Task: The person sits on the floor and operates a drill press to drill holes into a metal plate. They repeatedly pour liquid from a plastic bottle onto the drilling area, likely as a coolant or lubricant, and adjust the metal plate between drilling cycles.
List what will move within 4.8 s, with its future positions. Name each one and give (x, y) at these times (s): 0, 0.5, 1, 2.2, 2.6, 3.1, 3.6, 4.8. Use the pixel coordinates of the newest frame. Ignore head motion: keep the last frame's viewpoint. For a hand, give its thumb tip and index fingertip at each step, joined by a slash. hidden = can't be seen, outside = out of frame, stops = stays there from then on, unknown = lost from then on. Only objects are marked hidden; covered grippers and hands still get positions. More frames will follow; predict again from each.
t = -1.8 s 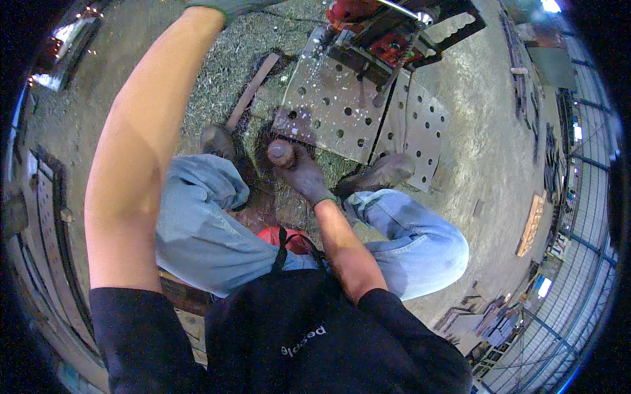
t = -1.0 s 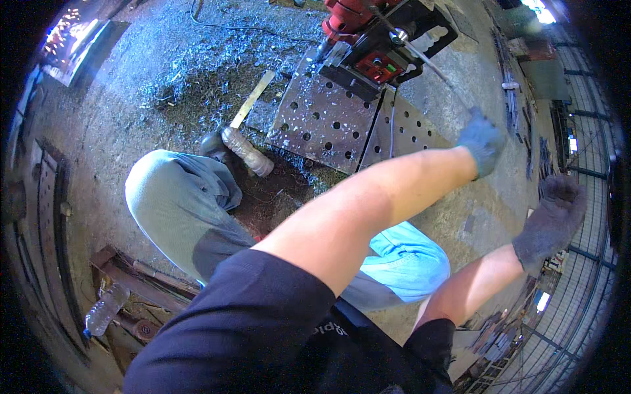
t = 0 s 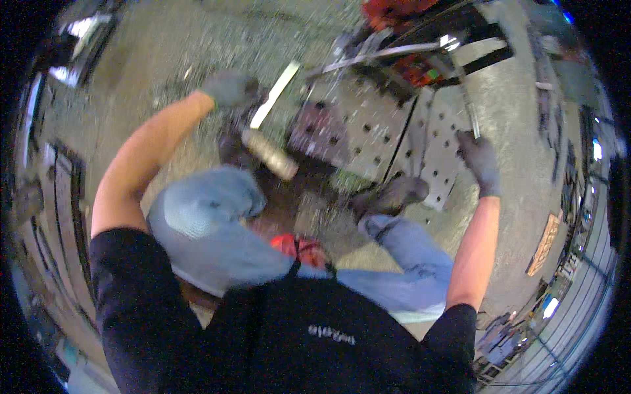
dirty plastic coolant bottle: (270, 154) (275, 152) (266, 145) (158, 136) stops
drill press feed handle: (449, 42) (470, 45) (467, 40) (480, 99) (456, 44) (450, 29) (444, 25) (442, 24)
left hand: (256, 98)/(258, 91) (256, 125)/(255, 117) (257, 135)/(258, 124) (206, 112)/(216, 103) (282, 198)/(280, 194) (294, 200)/(288, 201) (285, 196)/(283, 193) (317, 191)/(325, 180)
right hand: (463, 134)/(465, 143) (467, 128)/(469, 135) (467, 125)/(468, 133) (462, 120)/(465, 127) (461, 117)/(464, 125) (458, 119)/(461, 123) (451, 115)/(453, 118) (449, 113)/(452, 119)

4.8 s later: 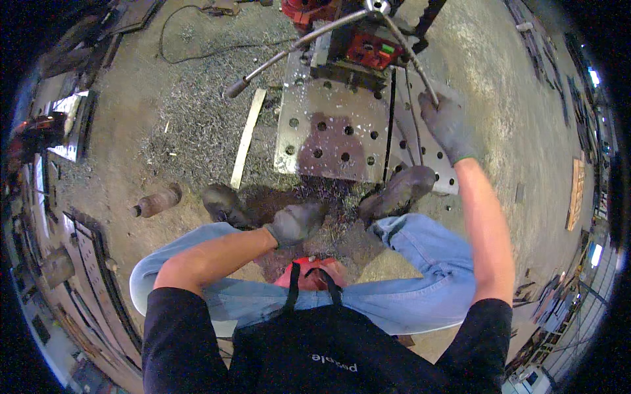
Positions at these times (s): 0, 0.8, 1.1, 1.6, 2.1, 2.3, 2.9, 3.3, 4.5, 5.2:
drill press feed handle: (377, 5) (381, 30) (383, 31) (382, 30) (382, 31) (390, 33) (388, 34) (390, 34) (400, 34) (416, 32)
left hand: (313, 220)/(319, 206) (289, 73)/(280, 68) (287, 74)/(279, 69) (299, 72)/(292, 68) (292, 71)/(285, 69) (296, 71)/(290, 68) (302, 74)/(297, 70) (298, 71)/(293, 69) (292, 68)/(287, 71) (287, 86)/(284, 93)
right hand: (420, 99)/(429, 102) (394, 102)/(398, 102) (393, 103)/(398, 102) (395, 106)/(397, 106) (394, 108)/(397, 105) (396, 109)/(399, 107) (395, 108)/(397, 106) (396, 109)/(399, 108) (391, 107)/(395, 108) (400, 109)/(401, 110)

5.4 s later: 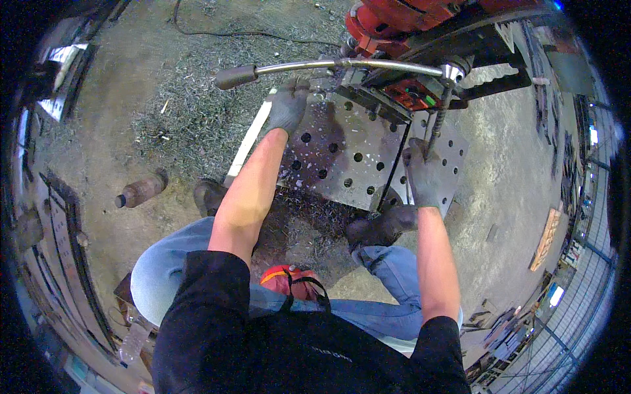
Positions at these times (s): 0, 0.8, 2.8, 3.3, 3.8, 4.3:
drill press feed handle: (452, 73) (452, 55) (437, 56) (440, 57) (448, 60) (448, 60)
flat metal strip: (249, 136) (249, 136) (247, 70) (304, 82) (322, 100) (312, 112)
L-shaped hex key: (317, 91) hidden (351, 185) stops
left hand: (305, 84)/(296, 83) (313, 156)/(306, 147) (304, 86)/(294, 87) (308, 90)/(307, 98) (323, 106)/(314, 105) (316, 108)/(311, 109)
right hand: (411, 143)/(410, 142) (412, 137)/(413, 138) (407, 133)/(404, 143) (407, 130)/(401, 146) (411, 135)/(409, 140) (411, 138)/(410, 143)

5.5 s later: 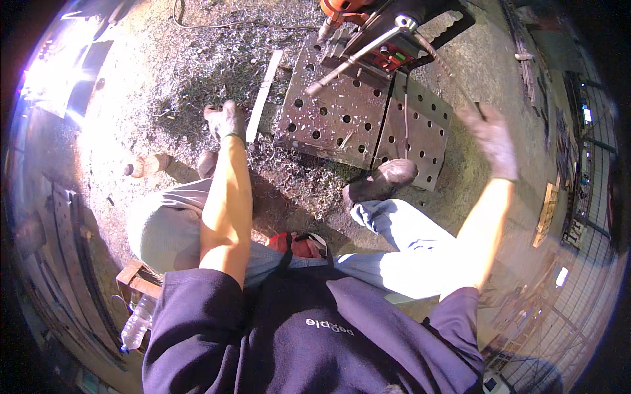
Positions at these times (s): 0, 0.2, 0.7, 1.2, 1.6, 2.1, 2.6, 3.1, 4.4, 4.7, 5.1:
drill press feed handle: (405, 23) (410, 25) (411, 22) (412, 25) (419, 27) (401, 25) (415, 21) (409, 37) (411, 21) (407, 19) (412, 23)
left hand: (233, 100)/(222, 107) (209, 56)/(203, 67) (163, 20)/(161, 12) outside (263, 11)/(248, 3) outside (269, 3)/outside (268, 6)/(259, 2) (267, 3)/(244, 11) stops
right hand: (469, 112)/(474, 113) (529, 69)/(529, 61) (269, 50)/(276, 39) (360, 105)/(365, 92) (375, 107)/(383, 103) (382, 138)/(392, 134) (387, 103)/(396, 90) (371, 112)/(374, 106) (375, 108)/(380, 110) (377, 109)/(382, 112) (380, 110)/(385, 117)

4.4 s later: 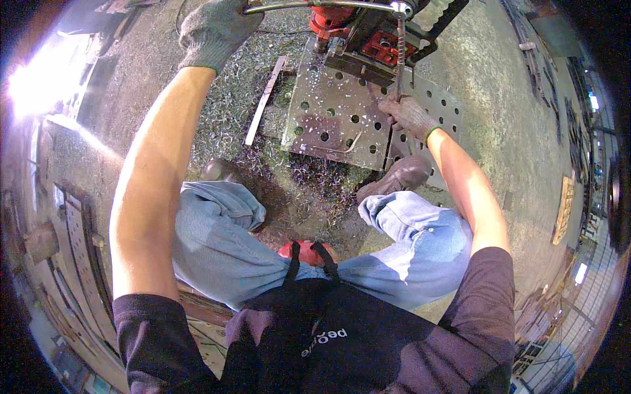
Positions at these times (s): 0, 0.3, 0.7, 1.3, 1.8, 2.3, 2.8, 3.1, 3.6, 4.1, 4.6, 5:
dirty plastic coolant bottle: (149, 174) (149, 174) (149, 174) (149, 174) (149, 174) (149, 174) (149, 174) (149, 174) (154, 160) (186, 121) (308, 145) (317, 139)
drill press feed handle: (401, 9) (396, 7) (402, 9) (400, 9) (401, 8) (407, 12) (423, 8) (430, 13) (424, 13) (422, 11) (414, 5) (414, 8)
left hand: (257, 6)/(235, 16) (258, 11)/(237, 18) (257, 6)/(235, 17) (254, 9)/(234, 19) (255, 8)/(233, 19) (257, 9)/(241, 16) (154, 71)/(149, 66) (120, 185)/(112, 184) (161, 146)/(151, 147) (191, 55)/(186, 36) (283, 18)/outside (279, 12)/(268, 5)
right hand: (378, 105)/(385, 107) (380, 105)/(386, 109) (383, 106)/(389, 114) (381, 105)/(387, 110) (381, 107)/(387, 111) (383, 105)/(390, 111) (402, 104)/(406, 106) (403, 104)/(407, 104) (398, 104)/(404, 101) (332, 105)/(348, 25) (309, 125)/(304, 125) (319, 114)/(310, 122)

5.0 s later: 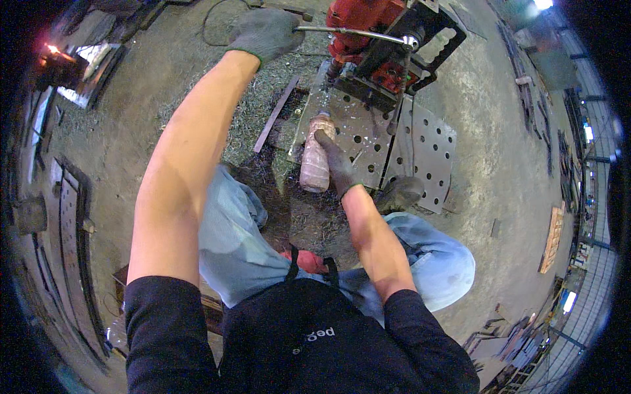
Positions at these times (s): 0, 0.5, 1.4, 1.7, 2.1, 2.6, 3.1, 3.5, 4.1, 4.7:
dirty plastic coolant bottle: (317, 153) (325, 143) (314, 149) (327, 142) (318, 152) (325, 140) (318, 144) (322, 152) (315, 148) (320, 154)
right hand: (319, 132)/(310, 139) (317, 138)/(319, 136) (316, 130)/(308, 141) (321, 130)/(318, 131) (322, 127)/(311, 134) (327, 128)/(320, 129) (322, 125)/(317, 124) (321, 129)/(312, 137) (305, 134)/(312, 129) (319, 127)/(310, 132)

